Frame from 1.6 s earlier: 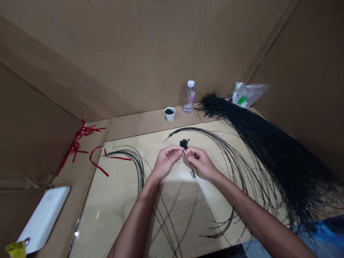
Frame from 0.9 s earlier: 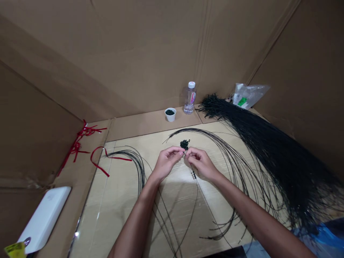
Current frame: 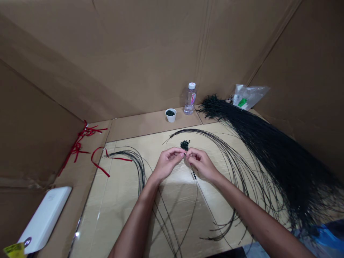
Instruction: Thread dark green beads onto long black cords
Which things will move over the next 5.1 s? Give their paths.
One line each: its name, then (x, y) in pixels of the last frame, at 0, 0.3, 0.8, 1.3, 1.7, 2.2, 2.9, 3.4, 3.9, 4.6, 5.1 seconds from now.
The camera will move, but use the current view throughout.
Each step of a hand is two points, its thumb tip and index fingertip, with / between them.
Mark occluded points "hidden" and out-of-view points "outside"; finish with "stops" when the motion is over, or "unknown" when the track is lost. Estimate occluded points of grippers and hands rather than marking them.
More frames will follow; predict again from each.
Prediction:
long black cord with green beads: (197, 194) (197, 194) (196, 194) (193, 193) (192, 193) (192, 193) (189, 193) (191, 192) stops

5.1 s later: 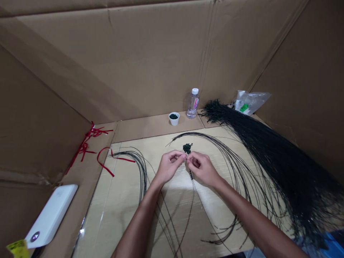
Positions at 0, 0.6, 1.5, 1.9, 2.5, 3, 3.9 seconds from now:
long black cord with green beads: (193, 196) (193, 196) (195, 196) (194, 196) (192, 195) (189, 191) (182, 188)
left hand: (187, 156)/(187, 157) (187, 157)/(187, 157) (185, 161)/(187, 163) (185, 160)/(186, 162) (184, 159)/(186, 160) (197, 170)/(193, 171) (167, 147)/(165, 142)
right hand: (188, 162)/(189, 165) (188, 162)/(189, 165) (189, 162)/(191, 167) (187, 161)/(189, 167) (187, 160)/(188, 166) (190, 153)/(191, 155) (184, 195)/(189, 212)

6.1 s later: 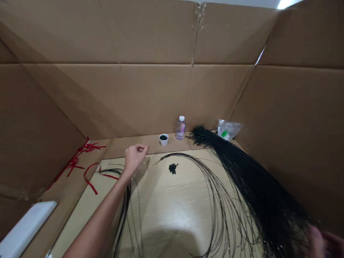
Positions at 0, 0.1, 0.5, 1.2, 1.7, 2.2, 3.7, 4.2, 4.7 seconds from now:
long black cord with green beads: (138, 197) (138, 204) (144, 227) (140, 224) (144, 221) (143, 222) (118, 247) (118, 247) hidden
long black cord: hidden hidden hidden hidden (210, 181) (211, 178) (230, 116) (249, 138) (141, 242)
left hand: (148, 146)/(147, 151) (137, 158)/(135, 164) (140, 191)/(137, 197) (133, 193)/(135, 193) (136, 188)/(134, 192) (139, 181)/(137, 182) (145, 175)/(144, 163) (151, 179)/(152, 180) (164, 190)/(167, 188)

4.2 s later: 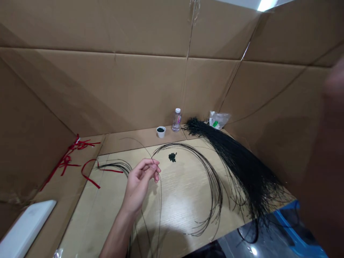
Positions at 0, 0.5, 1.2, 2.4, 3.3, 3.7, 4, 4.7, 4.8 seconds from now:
long black cord: (239, 120) (160, 208) (185, 201) (179, 203) (179, 186) (180, 186) (179, 193) (178, 197) (178, 197)
left hand: (157, 164)/(158, 165) (172, 169)/(173, 169) (173, 176)/(173, 177) (173, 168)/(171, 168) (167, 165)/(169, 165) (169, 164)/(172, 163) (168, 163)/(166, 162) (170, 162)/(169, 160) (170, 162)/(169, 160)

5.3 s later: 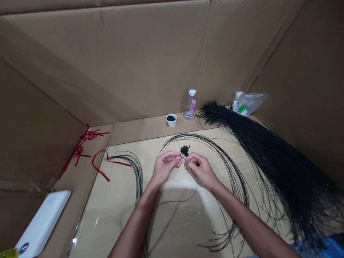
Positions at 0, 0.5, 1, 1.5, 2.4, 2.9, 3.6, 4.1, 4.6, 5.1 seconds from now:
long black cord: (191, 198) (191, 198) (192, 199) (194, 200) (194, 199) (194, 200) (193, 198) (186, 193) (195, 201) (198, 198)
left hand: (183, 158)/(181, 155) (184, 160)/(183, 157) (184, 160)/(183, 158) (185, 162)/(185, 160) (185, 162)/(183, 160) (185, 161)/(184, 160) (185, 160)/(184, 160) (180, 155)/(179, 157) (186, 160)/(185, 162) (187, 157)/(186, 158)
right hand: (188, 164)/(187, 165) (187, 163)/(187, 166) (187, 164)/(187, 167) (189, 164)/(190, 167) (188, 162)/(189, 166) (188, 163)/(189, 167) (187, 161)/(187, 165) (192, 168)/(191, 169) (188, 163)/(188, 165) (194, 158)/(195, 161)

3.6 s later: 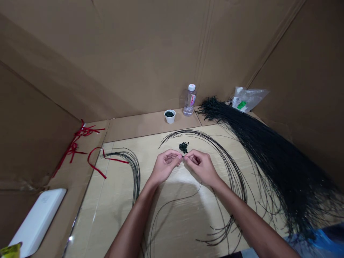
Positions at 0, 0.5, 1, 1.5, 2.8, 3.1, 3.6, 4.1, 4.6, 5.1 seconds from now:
long black cord: (191, 195) (184, 190) (193, 198) (197, 195) (194, 196) (194, 196) (194, 197) (194, 197) (195, 196) (192, 196)
dark green bead: hidden hidden hidden hidden (184, 153) (184, 153) (186, 155) (187, 156) (193, 165) (200, 174)
left hand: (183, 157)/(182, 157) (178, 151)/(177, 154) (185, 157)/(184, 159) (185, 154)/(184, 154) (185, 153)/(184, 151) (185, 154)/(184, 152) (186, 157)/(186, 154) (187, 158)/(188, 156) (187, 158)/(186, 157) (184, 154)/(184, 155)
right hand: (185, 158)/(186, 162) (191, 165)/(189, 165) (186, 160)/(186, 162) (193, 155)/(193, 158) (190, 159)/(190, 162) (190, 160)/(190, 162) (189, 160)/(190, 162) (187, 159)/(189, 163) (186, 159)/(187, 161) (191, 163)/(189, 164)

